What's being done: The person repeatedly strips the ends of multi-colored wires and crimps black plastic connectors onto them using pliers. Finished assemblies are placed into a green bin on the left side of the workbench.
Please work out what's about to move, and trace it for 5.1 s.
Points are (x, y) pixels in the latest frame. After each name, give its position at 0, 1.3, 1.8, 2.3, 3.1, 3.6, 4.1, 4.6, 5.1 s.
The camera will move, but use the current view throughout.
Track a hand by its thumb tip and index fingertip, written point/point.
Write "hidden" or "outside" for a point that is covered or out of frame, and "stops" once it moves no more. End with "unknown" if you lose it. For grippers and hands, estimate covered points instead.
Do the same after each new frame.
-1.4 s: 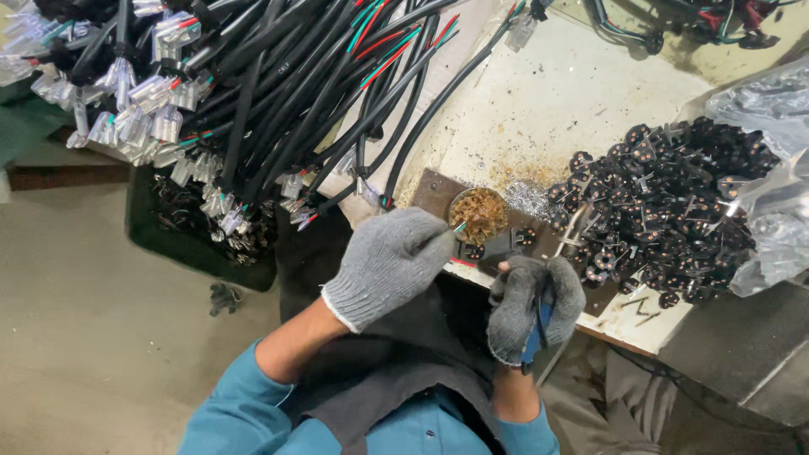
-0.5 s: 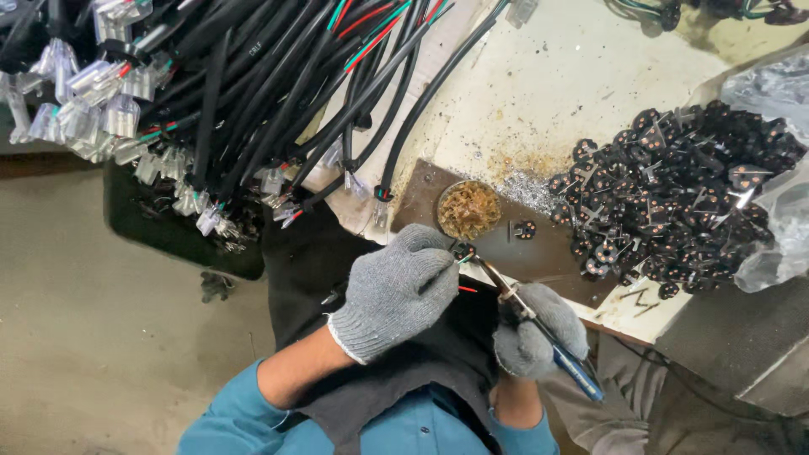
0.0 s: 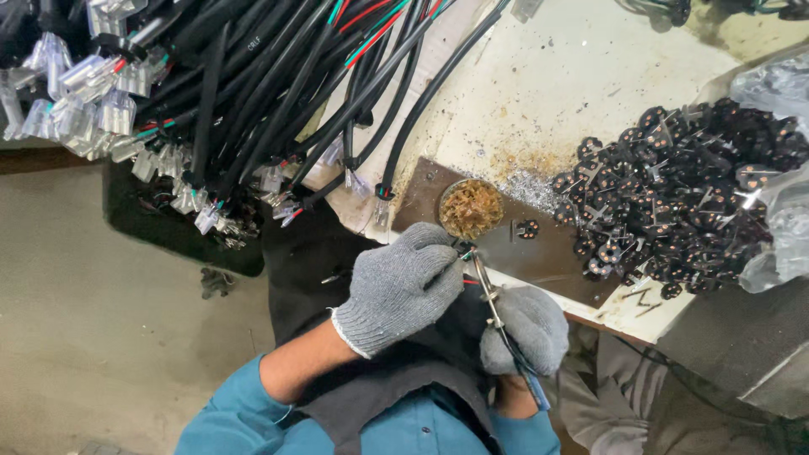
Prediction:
blue-handled soldering iron: (506, 332) (544, 318) (547, 316) (519, 323) (542, 309) (546, 301) (578, 301) (554, 284) (553, 265)
black cable with red and green wires: (451, 268) (449, 272) (450, 269) (449, 265) (449, 264) (450, 260) (451, 254) (450, 257) (433, 247)
round black connector: (464, 249) (464, 249) (464, 249) (464, 249) (464, 249) (464, 249) (467, 251) (467, 251) (446, 237)
left hand: (462, 267)/(456, 258) (468, 269)/(452, 265) (468, 273)/(452, 268) (466, 268)/(452, 264) (465, 266)/(452, 263) (469, 265)/(454, 260) (468, 259)/(452, 256) (470, 261)/(454, 255) (449, 246)/(436, 242)
right hand: (495, 316)/(502, 305) (526, 307)/(522, 288) (530, 313)/(532, 289) (510, 300)/(508, 288) (522, 299)/(515, 282) (516, 287)/(515, 278) (562, 253)/(581, 238) (554, 249)/(594, 233) (533, 226)/(584, 210)

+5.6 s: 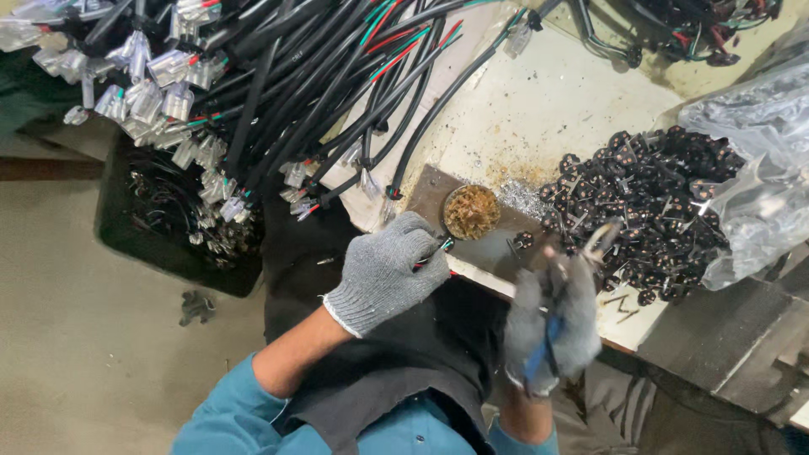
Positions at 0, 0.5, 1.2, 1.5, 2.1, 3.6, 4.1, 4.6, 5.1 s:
blue-handled soldering iron: (556, 310) (533, 315) (544, 316) (511, 314) (535, 315) (473, 299) (488, 305) (496, 306) (503, 330)
black cable with red and green wires: (430, 258) (436, 269) (457, 288) (465, 298) (459, 288) (444, 263) stops
round black connector: (446, 241) (453, 256) (468, 271) (473, 285) (480, 283) (460, 255) (457, 253) stops
left hand: (444, 256)/(431, 254) (449, 269)/(435, 267) (454, 308)/(451, 293) (461, 310)/(456, 302) (453, 303)/(450, 287) (442, 269)/(447, 264) (453, 273)/(442, 263) (452, 267)/(440, 265) (459, 267)/(441, 266)
right hand: (541, 282)/(577, 266) (506, 288)/(512, 278) (496, 307)/(546, 293) (470, 314)/(515, 290) (499, 292)/(555, 282) (444, 277)/(471, 267) (466, 269)/(492, 273) (487, 289)/(496, 272) (490, 316)/(491, 298)

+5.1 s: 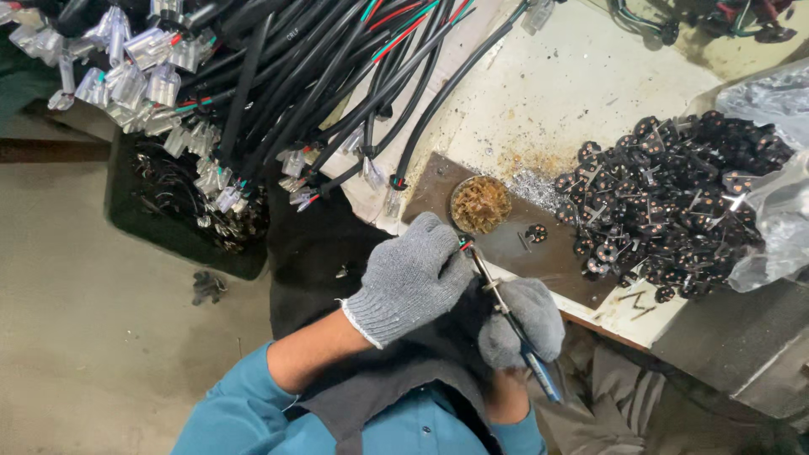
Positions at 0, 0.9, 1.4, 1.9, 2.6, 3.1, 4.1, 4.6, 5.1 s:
blue-handled soldering iron: (512, 324) (521, 321) (532, 315) (502, 323) (530, 313) (541, 309) (492, 275) (542, 280) (529, 265)
black cable with red and green wires: (455, 252) (454, 251) (455, 253) (453, 252) (454, 251) (455, 246) (431, 234) stops
round black connector: (464, 241) (462, 245) (463, 243) (461, 243) (460, 242) (461, 240) (442, 225) stops
round black connector: (536, 234) (536, 234) (536, 234) (536, 234) (536, 234) (536, 234) (493, 248) (484, 254) (484, 254)
left hand: (467, 258)/(449, 257) (465, 257)/(449, 255) (462, 263)/(448, 254) (462, 262)/(448, 255) (462, 255)/(445, 256) (459, 251)/(447, 246) (441, 238)/(425, 235) stops
right hand: (498, 309)/(501, 290) (493, 304)/(493, 290) (517, 302)/(517, 281) (493, 297)/(494, 285) (500, 293)/(498, 280) (531, 288)/(524, 277) (480, 256)/(515, 242) (543, 244)/(565, 238) (524, 238)/(543, 231)

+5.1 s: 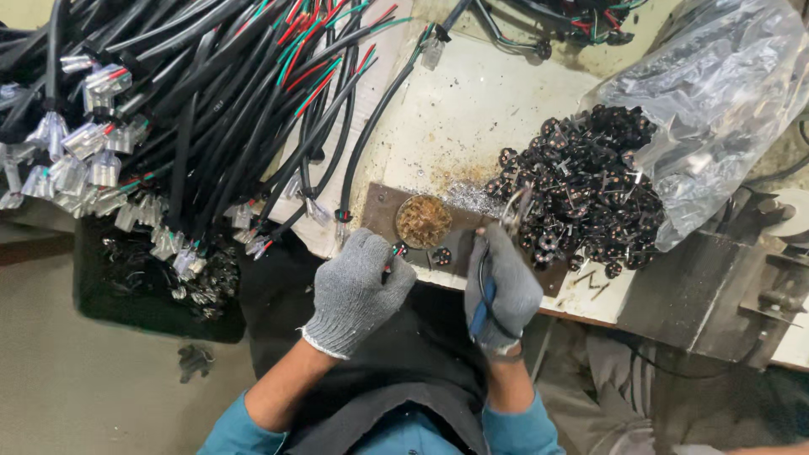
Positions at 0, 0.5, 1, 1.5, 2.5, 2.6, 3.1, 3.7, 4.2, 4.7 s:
blue-handled soldering iron: (489, 268) (470, 285) (487, 274) (515, 287) (475, 286) (478, 282) (467, 280) (464, 283) (477, 281) (492, 277)
black cable with red and green wires: (391, 260) (390, 259) (391, 257) (397, 260) (397, 261) (398, 261) (350, 311) outside hidden hidden
black cable with red and green wires: (375, 116) (375, 116) (375, 116) (375, 116) (375, 116) (375, 116) (375, 116) (375, 116) (375, 116) (354, 82)
round black connector: (399, 250) (398, 251) (400, 248) (405, 247) (406, 250) (407, 249) (374, 278) hidden hidden hidden
round black connector: hidden (493, 255) (486, 241) (488, 240) (467, 258) (469, 248) stops
left hand: (400, 258)/(385, 264) (399, 260)/(383, 265) (402, 256)/(385, 263) (408, 256)/(391, 261) (408, 256)/(392, 259) (408, 256)/(391, 259) (352, 317)/(354, 298) (394, 66)/(397, 18) (347, 165)/(316, 161) (318, 154)/(307, 144)
right hand: (480, 244)/(494, 235) (473, 255)/(476, 232) (478, 249)/(492, 229) (491, 251)/(505, 241) (465, 258)/(475, 248) (466, 258)/(474, 246) (457, 257)/(464, 245) (447, 265)/(449, 248) (455, 271)/(455, 249) (483, 242)/(501, 215)

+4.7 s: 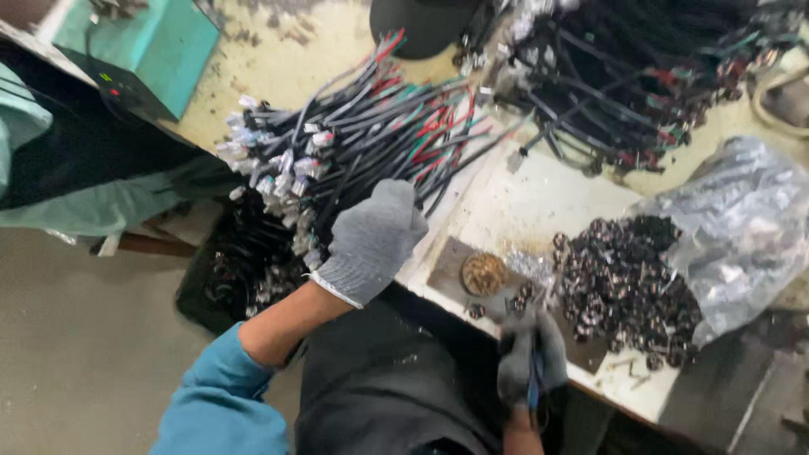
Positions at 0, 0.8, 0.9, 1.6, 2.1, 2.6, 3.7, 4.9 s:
blue-handled soldering iron: (535, 354) (545, 394) (634, 387) (527, 384) (524, 379) (527, 373) (552, 369) (547, 368)
black cable with red and green wires: (453, 171) (463, 363) (465, 361) (436, 389) (458, 379) (461, 381) (451, 365) (444, 352)
bundle of black cables with clear terminals: (348, 149) (348, 149) (348, 149) (348, 149) (348, 149) (348, 149) (348, 149) (379, 173)
left hand: (413, 215)/(407, 206) (463, 373)/(465, 375) (469, 370)/(470, 375) (456, 390)/(458, 391) (474, 371)/(472, 378) (469, 372)/(470, 376) (219, 198)/(168, 165) (378, 178)/(377, 126)
right hand: (530, 319)/(549, 298) (519, 375)/(544, 362) (547, 369)/(554, 357) (484, 381)/(526, 351) (487, 377)/(523, 346) (479, 379)/(526, 341) (512, 355)/(555, 340) (505, 357)/(549, 338)

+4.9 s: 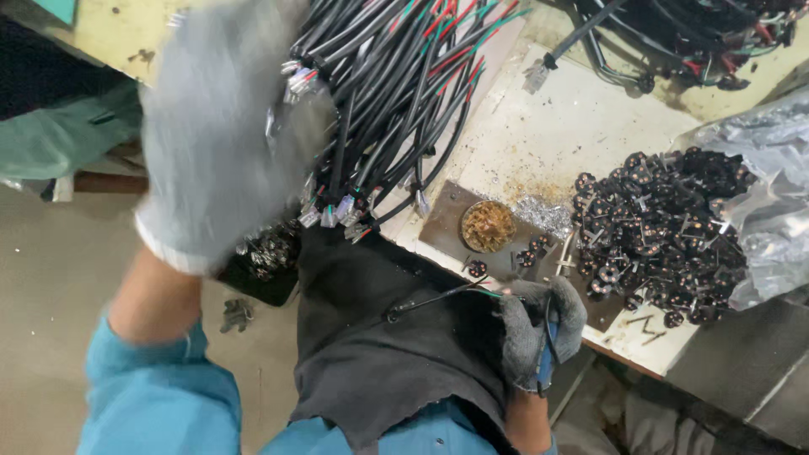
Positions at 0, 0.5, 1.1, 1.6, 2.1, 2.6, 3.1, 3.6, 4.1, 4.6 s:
blue-handled soldering iron: (552, 313) (537, 318) (532, 325) (545, 365) (520, 366) (529, 361) (548, 358) (562, 361) (533, 364) (539, 354)
black cable with red and green wires: (442, 296) (455, 325) (455, 276) (462, 293) stops
bundle of black cables with clear terminals: (348, 101) (331, 131) stops
left hand: (347, 108)/(339, 26) (462, 312)/(448, 311) (466, 270)/(459, 265) (467, 295)/(461, 282) (470, 307)/(463, 296) (477, 308)/(466, 294) (481, 308)/(466, 294) stops
right hand: (508, 301)/(557, 283) (488, 313)/(540, 284) (513, 295)/(546, 288) (533, 353)/(538, 331) (503, 351)/(513, 338) (507, 345)/(513, 331) (531, 352)/(535, 329) (543, 348)/(548, 322) (517, 355)/(527, 330) (526, 343)/(524, 323)

